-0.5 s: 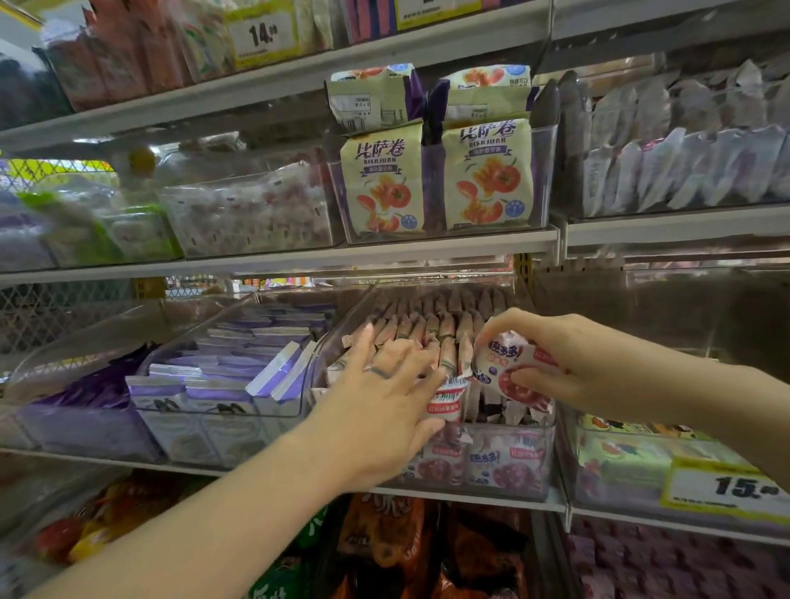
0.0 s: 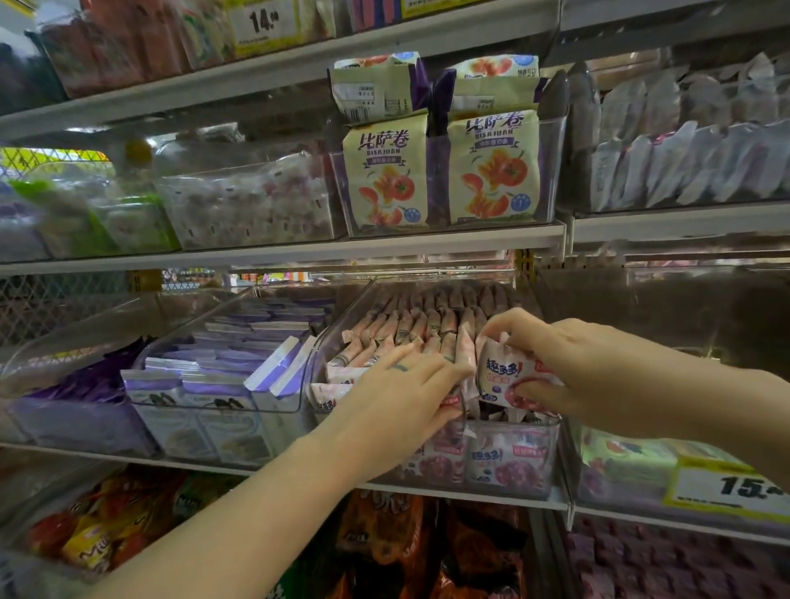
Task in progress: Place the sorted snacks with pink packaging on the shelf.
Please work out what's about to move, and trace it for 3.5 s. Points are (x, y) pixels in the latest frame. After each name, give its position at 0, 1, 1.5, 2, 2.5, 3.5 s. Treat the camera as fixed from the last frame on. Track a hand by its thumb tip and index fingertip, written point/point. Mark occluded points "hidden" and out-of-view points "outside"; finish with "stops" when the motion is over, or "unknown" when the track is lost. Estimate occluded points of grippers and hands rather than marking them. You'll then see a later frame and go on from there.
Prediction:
pink and white snack packet: (510, 378) hidden hidden hidden (529, 410) hidden
left hand: (458, 406)/(468, 366) (424, 382)/(418, 335) (408, 400)/(403, 353) (390, 403)/(376, 334) (398, 463)/(375, 369) (359, 439)/(354, 363)
right hand: (500, 388)/(479, 334) (418, 377)/(424, 330) (409, 414)/(436, 347) (418, 394)/(397, 352) (403, 458)/(396, 371) (372, 368)/(352, 380)

